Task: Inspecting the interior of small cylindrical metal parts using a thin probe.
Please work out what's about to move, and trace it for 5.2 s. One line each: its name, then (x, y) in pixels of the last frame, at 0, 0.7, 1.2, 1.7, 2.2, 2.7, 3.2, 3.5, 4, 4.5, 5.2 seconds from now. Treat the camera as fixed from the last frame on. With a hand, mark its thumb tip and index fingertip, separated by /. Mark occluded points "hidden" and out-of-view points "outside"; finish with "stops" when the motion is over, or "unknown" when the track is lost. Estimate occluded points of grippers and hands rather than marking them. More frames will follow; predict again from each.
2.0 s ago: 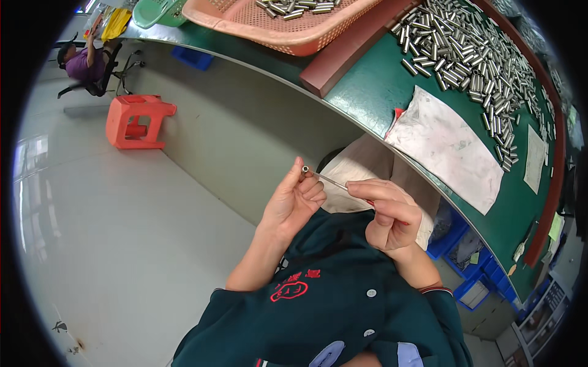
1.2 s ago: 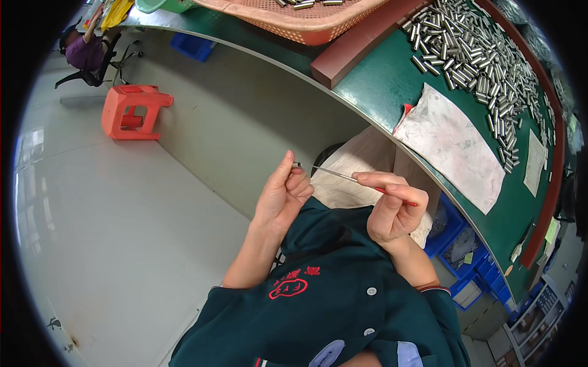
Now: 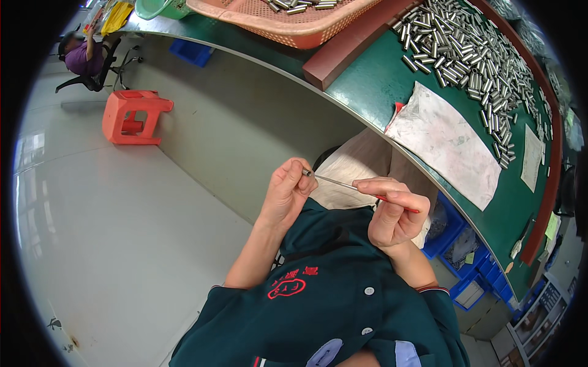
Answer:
thin metal probe with red handle: (375, 189) (390, 192) (423, 201) (483, 195) (482, 199) (480, 200) (480, 199) (384, 193) (353, 179) (352, 185) (341, 187)
small steel cylinder: (306, 172) (303, 164) (315, 160) (354, 112) hidden hidden hidden hidden hidden hidden hidden
small steel cylinder: (483, 118) (483, 118) (483, 118) (483, 118) (483, 118) (483, 124) (429, 88) (300, 145) (298, 159) (302, 162) (296, 154)
left hand: (292, 161)/(305, 172) (298, 166)/(296, 158) (314, 165)/(311, 157) (361, 118)/(349, 112) (342, 18)/(336, 3) (479, 119)/(487, 118) (430, 90)/(433, 87) (289, 141)/(300, 141) (288, 158)/(297, 157) (293, 161)/(303, 160) (294, 161)/(289, 152)

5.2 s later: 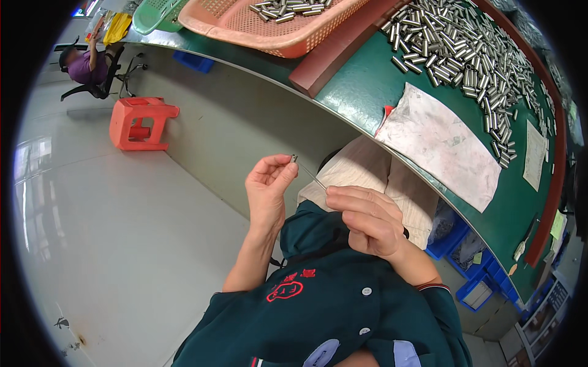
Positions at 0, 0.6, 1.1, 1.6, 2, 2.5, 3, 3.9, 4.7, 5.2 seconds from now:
thin metal probe with red handle: (331, 192) (334, 198) (334, 200) (330, 197) (325, 203) (344, 196) (336, 189) (339, 191) (334, 201) (333, 202)
small steel cylinder: (293, 160) (303, 165) (304, 163) (291, 154) (279, 149) (295, 161) (293, 160) (293, 163) (286, 166) (297, 169)
left hand: (290, 166)/(286, 158) (302, 173)/(296, 165) (293, 167)/(297, 162) (281, 161)/(281, 159) (271, 156)/(272, 153) (284, 164)/(287, 158) (285, 165)/(286, 160) (282, 164)/(286, 159) (272, 159)/(286, 166) (283, 163)/(296, 169)
right hand: (336, 214)/(344, 209) (329, 214)/(338, 205) (326, 225)/(334, 210) (328, 220)/(333, 209) (333, 220)/(335, 214) (354, 213)/(362, 211) (336, 206)/(348, 200) (347, 203)/(353, 200) (354, 220)/(354, 216) (337, 217)/(344, 211)

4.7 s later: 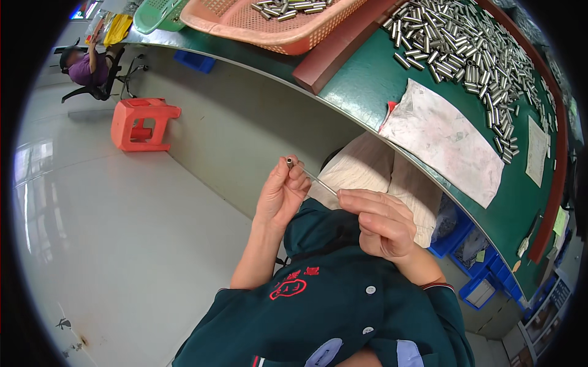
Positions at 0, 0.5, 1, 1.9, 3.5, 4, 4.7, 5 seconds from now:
thin metal probe with red handle: (339, 196) (337, 198) (340, 211) (475, 174) (364, 179) (343, 196) (352, 187) (369, 174)
small steel cylinder: (289, 163) (301, 166) (298, 159) hidden (309, 184) (307, 182) stops
left hand: (275, 157)/(290, 163) (286, 160)/(299, 166) (280, 153)/(293, 156) (402, 146)/(405, 137) (302, 175)/(304, 191) (301, 173)/(302, 190) (296, 172)/(299, 189) (296, 172)/(299, 188)
right hand: (358, 215)/(359, 211) (341, 213)/(349, 207) (344, 238)/(351, 231) (494, 201)/(500, 190) (384, 205)/(394, 191) (358, 205)/(366, 196) (376, 192)/(381, 184) (393, 178)/(398, 173)

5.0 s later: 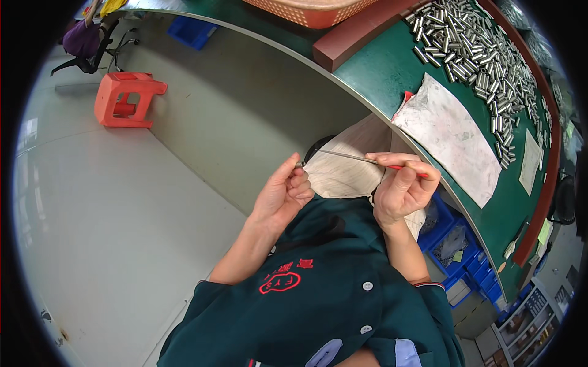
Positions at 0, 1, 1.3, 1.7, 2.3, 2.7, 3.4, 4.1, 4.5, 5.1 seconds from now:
thin metal probe with red handle: (375, 162) (365, 171) (367, 176) (376, 182) (438, 194) (489, 189) (488, 190) (485, 194) (495, 200) (495, 200)
small steel cylinder: (300, 164) (300, 161) (304, 157) (310, 159) (321, 155) (343, 138) (392, 102) (428, 99) outside hidden
small steel cylinder: (499, 150) (499, 150) (499, 150) (499, 150) (499, 150) (499, 150) (499, 150) (499, 150) (499, 150) (481, 129)
left hand: (291, 155)/(294, 172) (288, 151)/(295, 168) (292, 150)/(302, 164) (299, 158)/(308, 157) (309, 149)/(316, 153) (429, 142)/(431, 131) (392, 105)/(401, 94) (430, 109)/(430, 83) outside (495, 153)/(500, 152)
right hand: (399, 168)/(406, 164) (382, 193)/(392, 183) (395, 196)/(403, 184) (402, 196)/(410, 187) (474, 238)/(481, 218) (513, 216)/(517, 208) (513, 213)/(516, 205) (508, 213)/(509, 207) (507, 212)/(508, 206) (500, 210)/(503, 207)

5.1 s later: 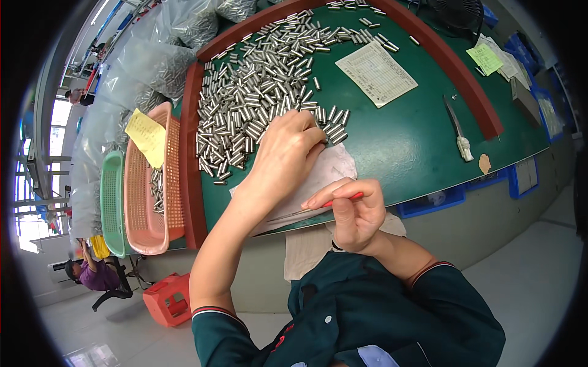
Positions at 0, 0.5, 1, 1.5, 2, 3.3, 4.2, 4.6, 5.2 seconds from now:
thin metal probe with red handle: (312, 208) (312, 207) (320, 194) (313, 204) (248, 271) (251, 279) (250, 281) (250, 279) (254, 289)
small steel cylinder: (266, 177) (225, 211) (217, 257) (223, 262) (243, 265) (239, 266) stops
left hand: (316, 145)/(317, 138) (224, 217)/(222, 207) (211, 259)/(210, 246) (217, 264)/(216, 253) (234, 268)/(239, 264) (238, 272)/(237, 270) (234, 274)/(235, 272) stops
right hand: (337, 198)/(337, 191) (344, 195)/(341, 186) (358, 180)/(345, 168) (351, 200)/(338, 187) (267, 276)/(260, 265) (264, 293)/(253, 285) (263, 291)/(253, 287) (262, 287)/(253, 283) (268, 293)/(257, 294)

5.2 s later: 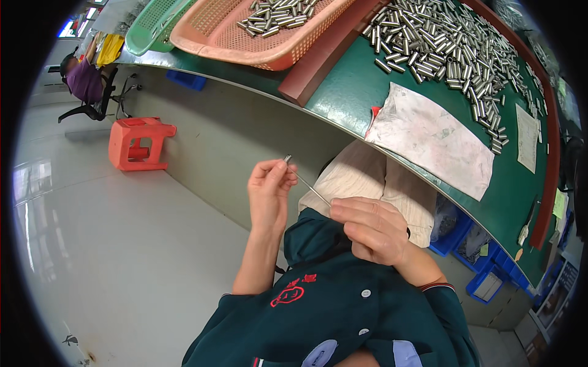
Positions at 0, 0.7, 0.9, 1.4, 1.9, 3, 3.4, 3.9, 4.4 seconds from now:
thin metal probe with red handle: (333, 207) (337, 199) (334, 194) (336, 206) (337, 206) (338, 199) (337, 204) (346, 210) (343, 197)
small steel cylinder: (287, 160) (294, 165) (299, 168) (297, 166) (298, 167) (294, 167) (299, 168) (291, 164) (297, 166)
left hand: (277, 164)/(277, 163) (282, 166)/(288, 168) (287, 168)/(294, 170) (285, 167)/(291, 167) (286, 168)/(293, 170) (280, 165)/(291, 166) (284, 169)/(292, 168) (279, 165)/(287, 162) (284, 165)/(293, 166)
right hand: (343, 223)/(343, 219) (343, 216)/(345, 212) (339, 213)/(340, 208) (342, 225)/(347, 218) (336, 228)/(347, 217) (344, 217)/(353, 212) (341, 222)/(350, 216) (345, 235)/(361, 223) (344, 216)/(362, 209)

